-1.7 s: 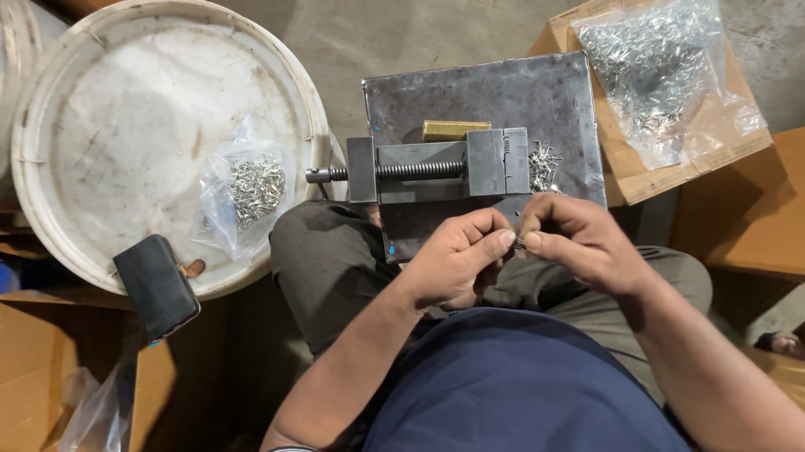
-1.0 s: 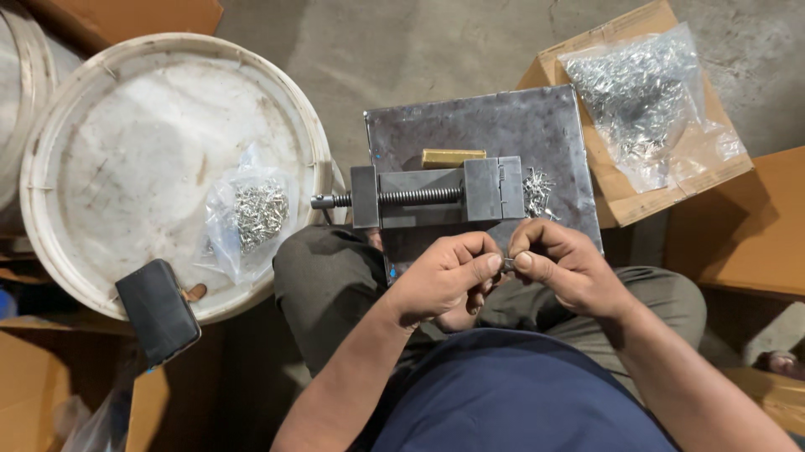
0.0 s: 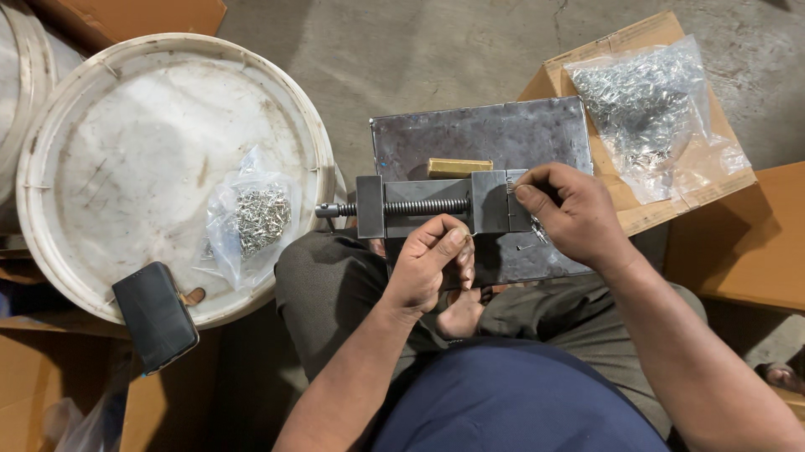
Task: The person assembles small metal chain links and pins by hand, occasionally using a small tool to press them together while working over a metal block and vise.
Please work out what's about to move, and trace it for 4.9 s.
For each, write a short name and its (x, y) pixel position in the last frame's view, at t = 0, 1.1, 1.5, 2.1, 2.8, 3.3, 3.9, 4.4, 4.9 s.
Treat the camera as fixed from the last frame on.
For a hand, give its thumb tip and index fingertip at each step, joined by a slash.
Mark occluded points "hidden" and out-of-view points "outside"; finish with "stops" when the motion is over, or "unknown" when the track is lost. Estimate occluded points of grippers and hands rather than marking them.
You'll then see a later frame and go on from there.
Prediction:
small bent metal pin: hidden hidden hidden hidden (548, 232) (507, 277) (523, 224) (513, 194) hidden
left hand: (459, 232)/(464, 244) (466, 244)/(474, 238) (470, 247)/(478, 241) (475, 270)/(476, 276) (495, 279)/(493, 272) (499, 273)/(503, 285) (491, 264)/(499, 268) (506, 277)/(504, 270) (498, 276)/(498, 271)
right hand: (521, 193)/(523, 186) (530, 181)/(534, 174) (519, 182)/(523, 176) (581, 201)/(583, 191) (558, 239)/(561, 232) (519, 277)/(514, 281) (527, 229)/(532, 222) (522, 198)/(523, 190) (573, 230)/(575, 218)

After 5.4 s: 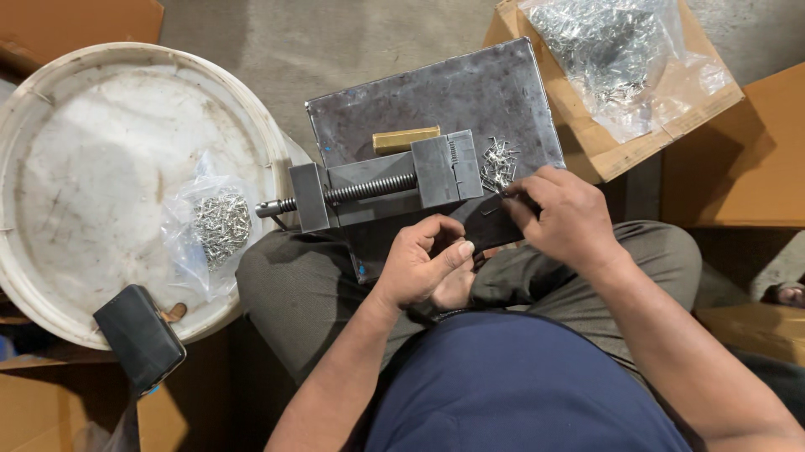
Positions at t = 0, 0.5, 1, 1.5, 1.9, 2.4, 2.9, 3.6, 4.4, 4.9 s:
small bent metal pin: (501, 192) (506, 192) (489, 234) (480, 214) (466, 158) (465, 153) (462, 150) hidden hidden hidden
small bent metal pin: hidden hidden hidden hidden hidden hidden hidden (521, 194) (480, 237) (481, 169)
left hand: (469, 249)/(467, 240) (473, 251)/(471, 241) (479, 240)/(484, 233) (469, 236)/(479, 243) (478, 243)/(481, 235) (483, 248)/(482, 232) (486, 250)/(482, 233) (476, 249)/(475, 238) (472, 242)/(477, 250) (472, 246)/(480, 237)
right hand: (510, 202)/(515, 190) (517, 195)/(522, 190) (504, 226)/(499, 234) (486, 213)/(491, 206) (477, 158)/(480, 152) (474, 155)/(477, 149) (473, 154)/(476, 148) (534, 196)/(533, 185) (489, 235)/(487, 240) (489, 173)/(493, 166)

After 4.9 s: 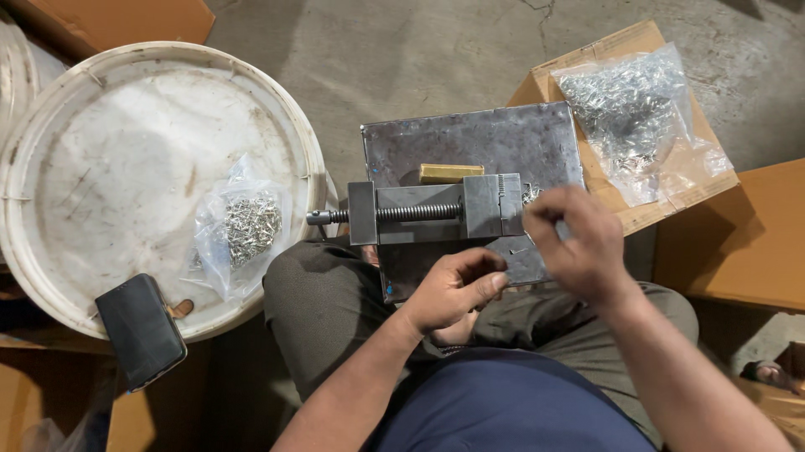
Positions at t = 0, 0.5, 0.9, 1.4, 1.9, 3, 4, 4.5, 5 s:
small bent metal pin: (521, 211) (504, 193) hidden hidden hidden hidden hidden hidden hidden
small bent metal pin: hidden hidden hidden (525, 231) (524, 226) (507, 276) (506, 197) (506, 199) (505, 283)
left hand: (498, 282)/(505, 274) (508, 292)/(508, 273) (504, 291)/(503, 277) (500, 290)/(499, 276) (504, 292)/(502, 276) (506, 287)/(502, 291) (502, 283)/(506, 290) (507, 284)/(509, 290) (502, 293)/(492, 309)
right hand: (528, 216)/(532, 210) (513, 197)/(515, 191) (558, 206)/(559, 198) (532, 240)/(534, 230) (533, 232)/(536, 225) (519, 280)/(519, 272) (518, 201)/(520, 196) (517, 204)/(518, 195) (514, 291)/(514, 281)

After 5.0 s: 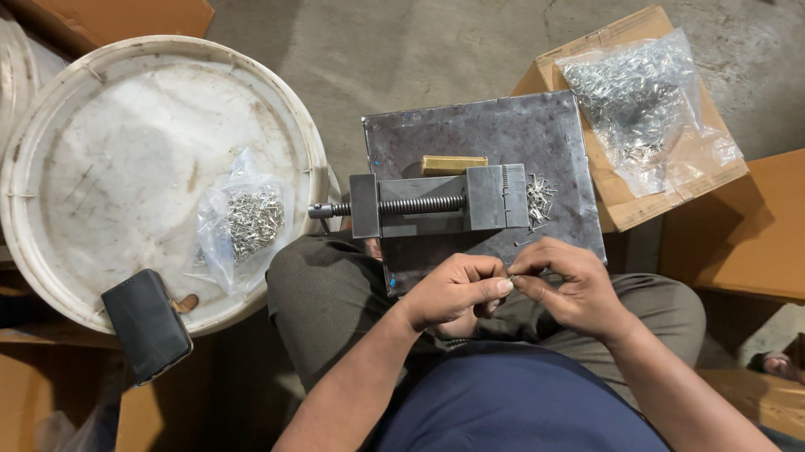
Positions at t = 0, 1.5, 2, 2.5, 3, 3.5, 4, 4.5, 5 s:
small bent metal pin: (509, 275) (511, 188) (510, 189) (510, 186) hidden hidden hidden hidden hidden
small bent metal pin: hidden hidden hidden hidden hidden (531, 232) (541, 233) (508, 260) (508, 263)
left hand: (506, 285)/(496, 301) (518, 288)/(517, 277) (516, 289)/(517, 280) (518, 289)/(518, 278) (513, 283)/(513, 276) (512, 290)/(507, 280) (509, 282)/(510, 266) (507, 268)/(511, 265) (505, 272)/(506, 279)
right hand: (518, 283)/(519, 272) (523, 189)/(524, 184) (521, 191)/(522, 185) (519, 190)/(521, 183) (545, 192)/(547, 182) (539, 239)/(544, 230) (553, 232)/(550, 236) (525, 256)/(519, 261) (520, 264)/(515, 261)

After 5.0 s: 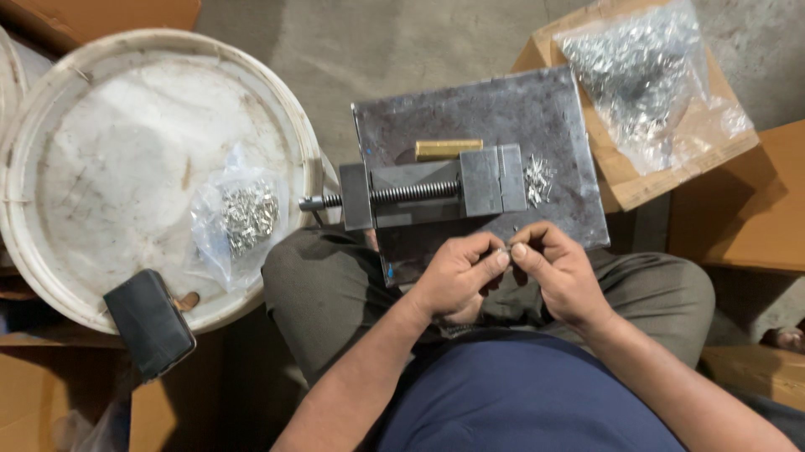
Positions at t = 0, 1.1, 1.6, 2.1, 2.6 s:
small bent metal pin: (508, 250) (507, 190) (511, 237) (514, 282) (508, 185)
left hand: (505, 259)/(506, 267) (509, 259)/(509, 270) (508, 267)/(505, 280) (510, 284)/(503, 294) (512, 274)/(513, 273)
right hand: (520, 251)/(515, 248) (519, 197)/(524, 187) (526, 250)/(518, 237) (521, 284)/(520, 274) (518, 189)/(518, 181)

